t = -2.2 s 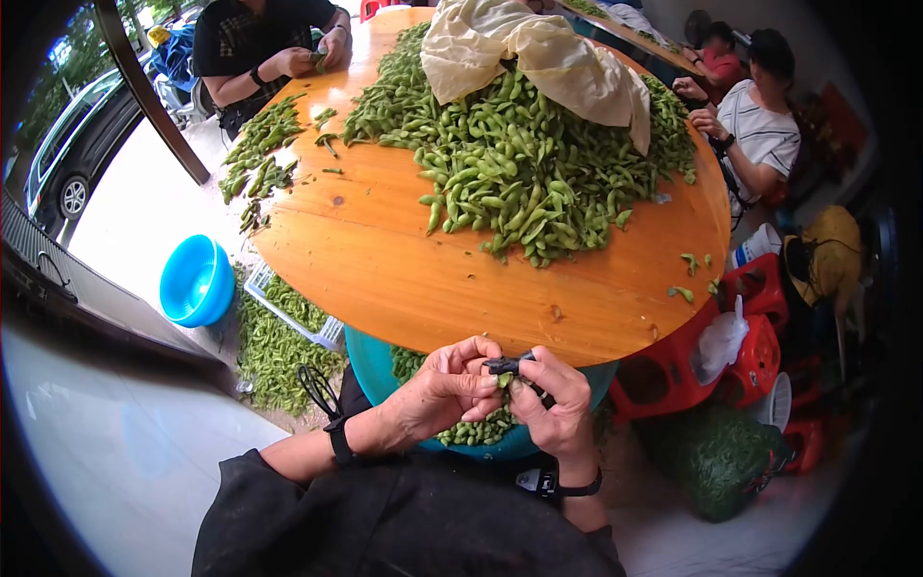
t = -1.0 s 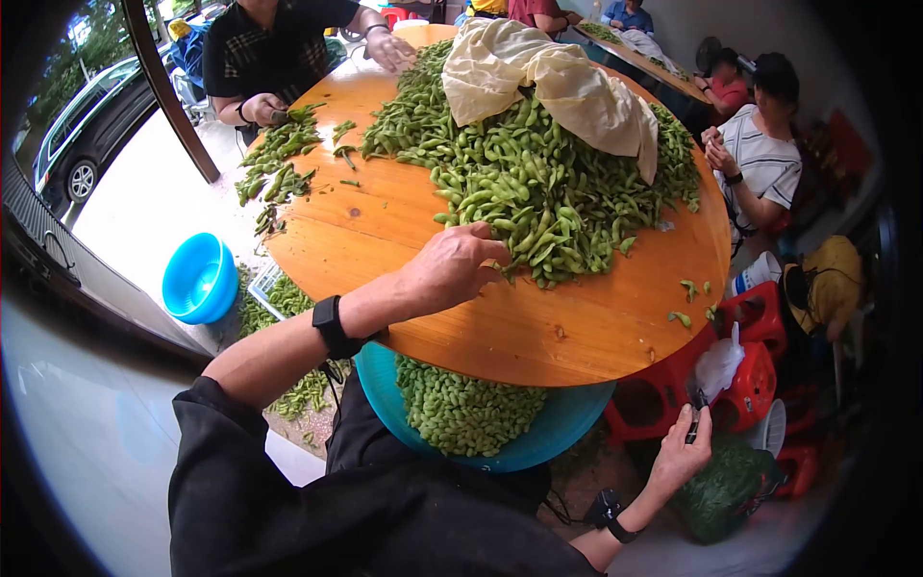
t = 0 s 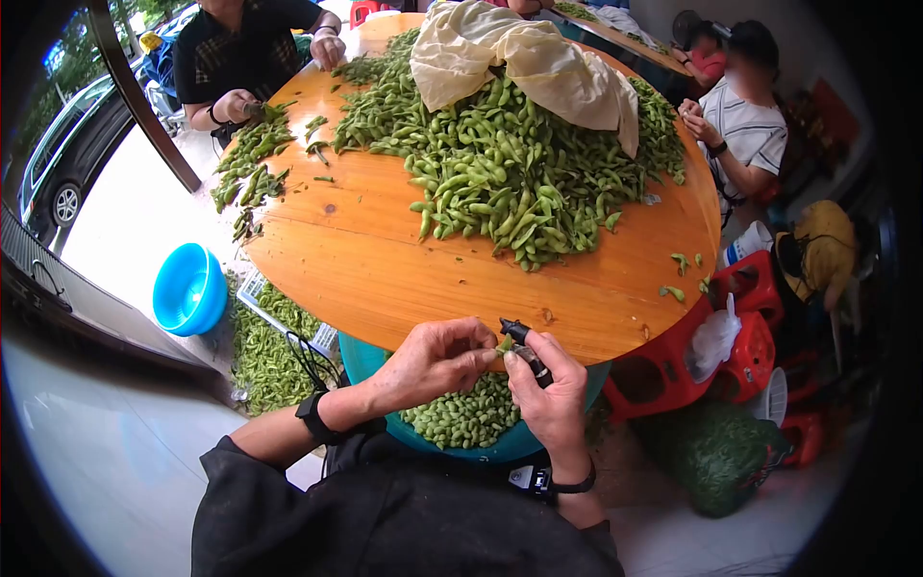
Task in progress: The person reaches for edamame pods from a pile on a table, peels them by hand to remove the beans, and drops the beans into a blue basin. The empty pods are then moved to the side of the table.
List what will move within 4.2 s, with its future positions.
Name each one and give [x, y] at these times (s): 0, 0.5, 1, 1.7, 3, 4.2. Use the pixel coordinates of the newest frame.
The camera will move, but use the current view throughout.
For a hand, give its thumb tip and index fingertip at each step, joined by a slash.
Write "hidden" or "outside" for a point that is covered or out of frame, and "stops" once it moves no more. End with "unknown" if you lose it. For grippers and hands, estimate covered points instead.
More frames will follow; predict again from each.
small black peeling tool: [522, 345] [521, 327] [521, 319] [514, 327] [583, 344] [675, 416]
green edamame pod: [503, 348] [509, 322] [512, 326] [508, 335] [561, 366] [657, 422]
left hand: [493, 353]/[493, 355] [497, 330]/[496, 333] [501, 321]/[499, 331] [504, 350]/[494, 356] [531, 389]/[536, 380] [553, 351]/[557, 349]
right hand: [510, 357]/[511, 338] [515, 342]/[508, 318] [523, 332]/[515, 325] [516, 343]/[514, 324] [576, 358]/[577, 331] [671, 416]/[672, 406]

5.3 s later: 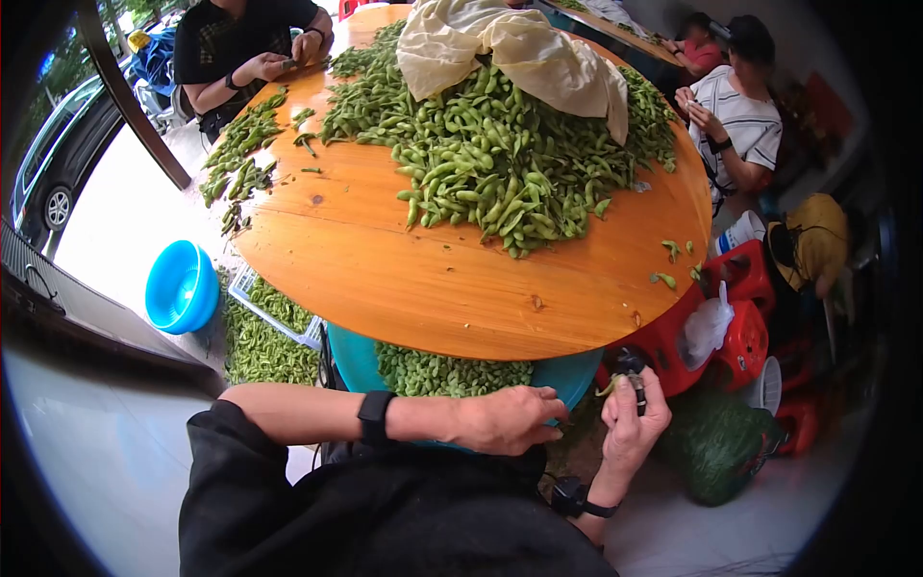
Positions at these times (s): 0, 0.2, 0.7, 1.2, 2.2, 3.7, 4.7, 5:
small black peeling tool: [632, 371] [570, 357] [502, 338] [487, 346] [485, 359] [564, 369] [617, 385] [636, 390]
green edamame pod: [609, 387] [541, 369] [475, 352] [474, 351] [476, 369] [543, 376] [609, 390] [626, 393]
left hand: [553, 434]/[567, 404] [526, 378]/[531, 371] [461, 352]/[471, 352] [464, 354]/[462, 354] [462, 367]/[461, 373] [435, 392]/[457, 380] [430, 366]/[461, 347] [417, 379]/[425, 376]
right hand: [621, 379]/[625, 363] [548, 369]/[558, 351] [482, 353]/[491, 336] [482, 364]/[476, 348] [492, 377]/[483, 362] [548, 384]/[548, 371] [615, 391]/[614, 382] [631, 392]/[630, 384]

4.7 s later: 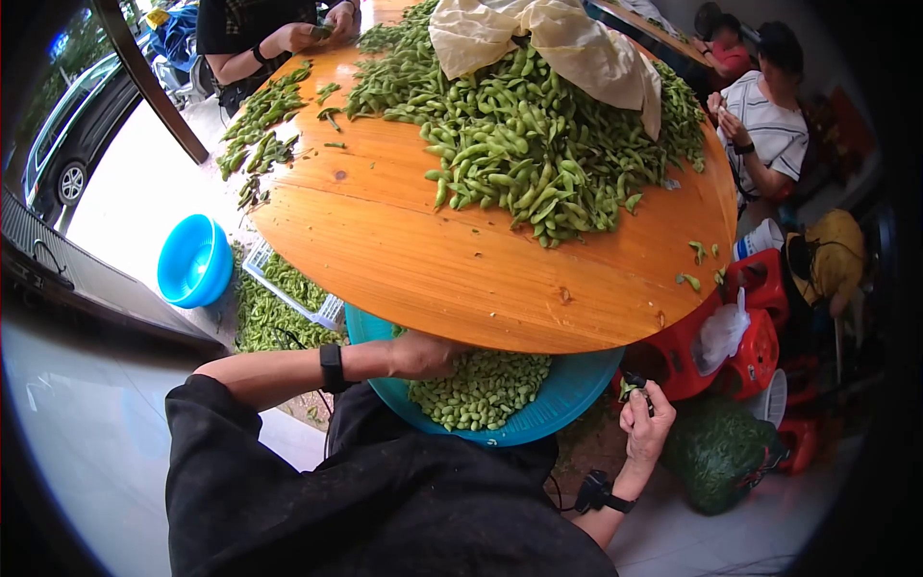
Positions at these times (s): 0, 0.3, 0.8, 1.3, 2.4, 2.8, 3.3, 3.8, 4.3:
small black peeling tool: [636, 385] [652, 391] [639, 406] [649, 406] [644, 398] [643, 399] [670, 389] [572, 298] [550, 287]
left hand: [448, 353]/[481, 336] [436, 367]/[445, 364] [338, 400]/[339, 399] [446, 381]/[453, 374] [503, 361]/[501, 364] [505, 344]/[513, 335] [363, 348]/[350, 347] [410, 232]/[419, 208] [434, 189]/[424, 181]
right hand: [633, 392]/[633, 382] [647, 393]/[647, 385] [636, 405]/[644, 391] [644, 400]/[647, 391] [636, 396]/[640, 386] [636, 397]/[638, 388] [661, 391]/[664, 378] [565, 311]/[561, 295] [543, 297]/[537, 277]

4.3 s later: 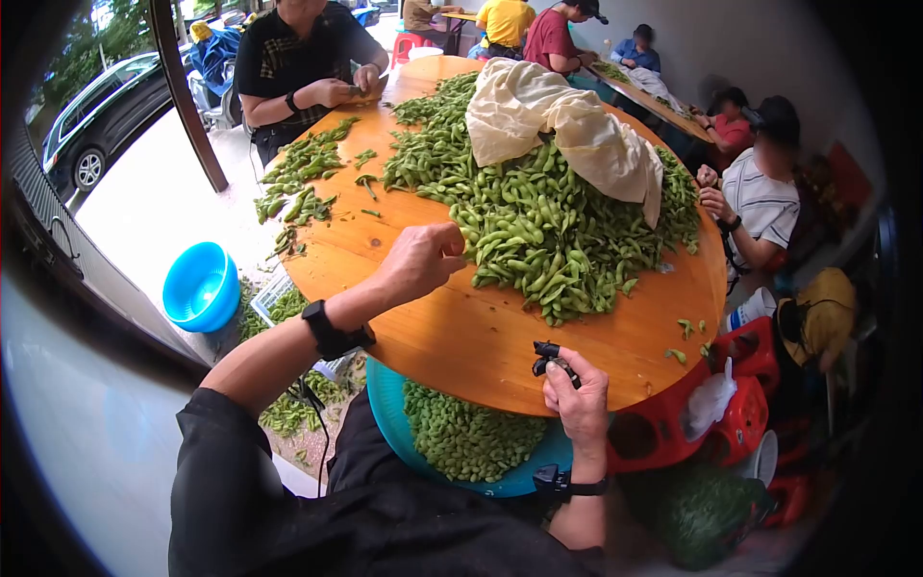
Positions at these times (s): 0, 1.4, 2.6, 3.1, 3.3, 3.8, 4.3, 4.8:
small black peeling tool: [554, 359] [489, 416] [500, 389] [645, 405] [685, 440] [654, 424] [641, 427] [633, 426]
green edamame pod: [469, 251] [473, 426] [476, 393] [635, 406] [668, 427] hidden hidden hidden
left hand: [462, 268]/[454, 260] [474, 444]/[471, 411] [473, 395]/[496, 381] [468, 445]/[480, 438] [495, 351]/[507, 337] [532, 281]/[546, 252] [492, 329]/[516, 315] [503, 316]/[517, 300]
right hand: [547, 367]/[543, 350] [478, 438]/[477, 419] [494, 404]/[496, 388] [641, 416]/[637, 407] [682, 441]/[691, 427] [651, 429]/[658, 413] [640, 432]/[646, 417] [634, 431]/[639, 416]

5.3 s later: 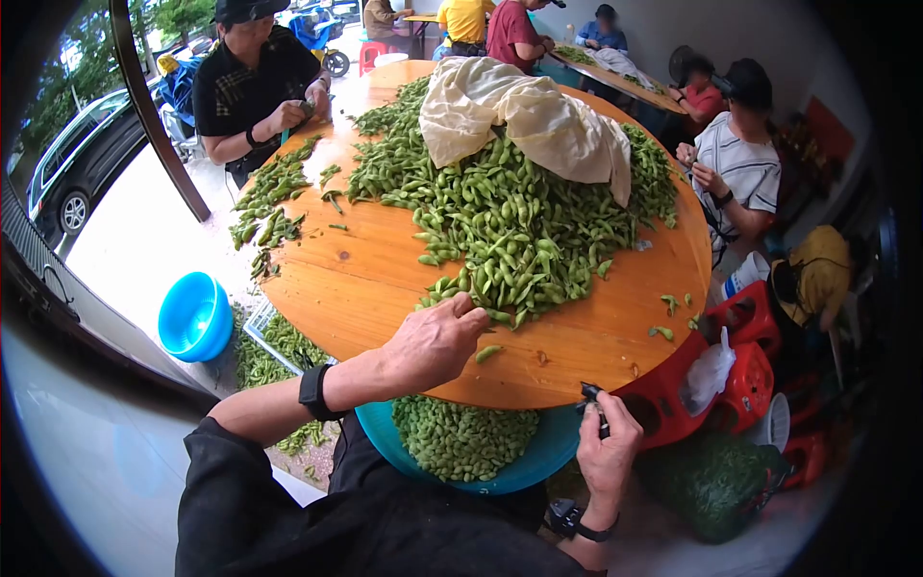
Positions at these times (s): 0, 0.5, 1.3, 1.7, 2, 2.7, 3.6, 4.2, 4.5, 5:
small black peeling tool: [594, 401] [504, 381] [495, 407] [507, 399] [643, 439] [512, 395] [496, 409] [540, 419] [648, 437] [519, 383]
green edamame pod: [475, 313] [492, 379] [480, 406] [498, 405] [638, 428] hidden hidden hidden hidden hidden
green edamame pod: [487, 352] [487, 352] [487, 352] [487, 352] [486, 352] [502, 398] [488, 414] [520, 427] hidden hidden
green edamame pod: hidden hidden hidden hidden hidden hidden hidden hidden [455, 318] [487, 362]
left hand: [477, 334]/[478, 330] [481, 390]/[474, 387] [475, 419]/[484, 387] [473, 419]/[489, 381] [478, 373]/[483, 349] [495, 400]/[487, 405] [478, 409]/[471, 432] [467, 433]/[482, 430] [455, 342]/[461, 327] [473, 366]/[475, 353]
right hand: [591, 410]/[593, 395] [500, 394]/[491, 375] [487, 415]/[482, 405] [515, 413]/[514, 398] [640, 438]/[646, 423] [512, 411]/[503, 394] [494, 420]/[494, 408] [539, 432]/[538, 424] [643, 440]/[651, 421] [521, 395]/[514, 378]

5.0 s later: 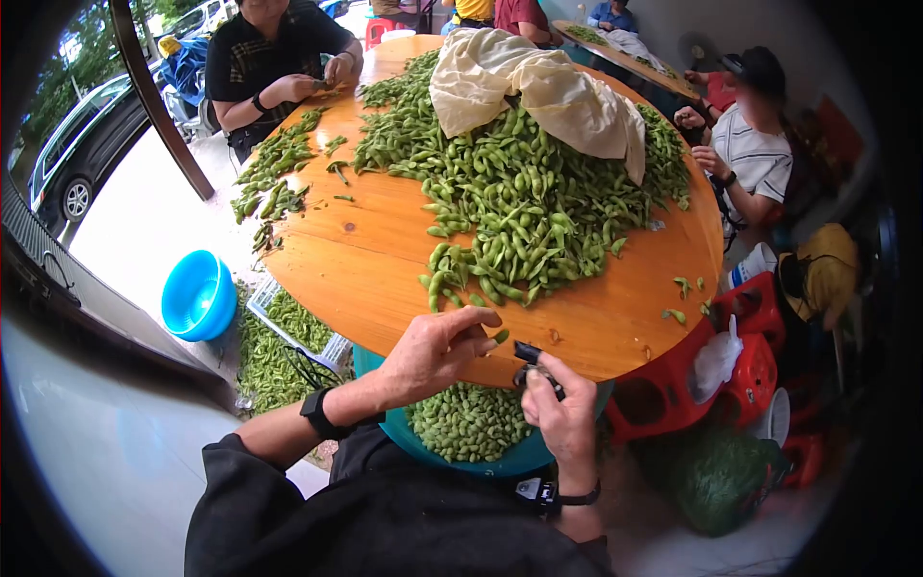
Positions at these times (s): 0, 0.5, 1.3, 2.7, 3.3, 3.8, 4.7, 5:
small black peeling tool: [532, 362] [504, 369] [511, 384] [583, 376] [514, 388] [517, 394] [545, 395] [536, 405]
green edamame pod: [499, 339] [498, 371] [502, 385] hidden hidden hidden hidden hidden
green edamame pod: hidden hidden hidden [509, 336] [505, 394] [504, 396] [527, 401] [520, 402]
left hand: [484, 343]/[487, 329] [488, 371]/[480, 359] [491, 383]/[512, 372] [500, 336]/[503, 333] [495, 391]/[490, 401] [505, 403]/[488, 399] [481, 420]/[501, 420] [506, 410]/[515, 413]
right hand: [534, 375]/[527, 357] [508, 377]/[493, 365] [504, 392]/[507, 377] [579, 393]/[578, 377] [517, 399]/[508, 389] [511, 410]/[513, 398] [539, 406]/[540, 401] [536, 416]/[540, 406]

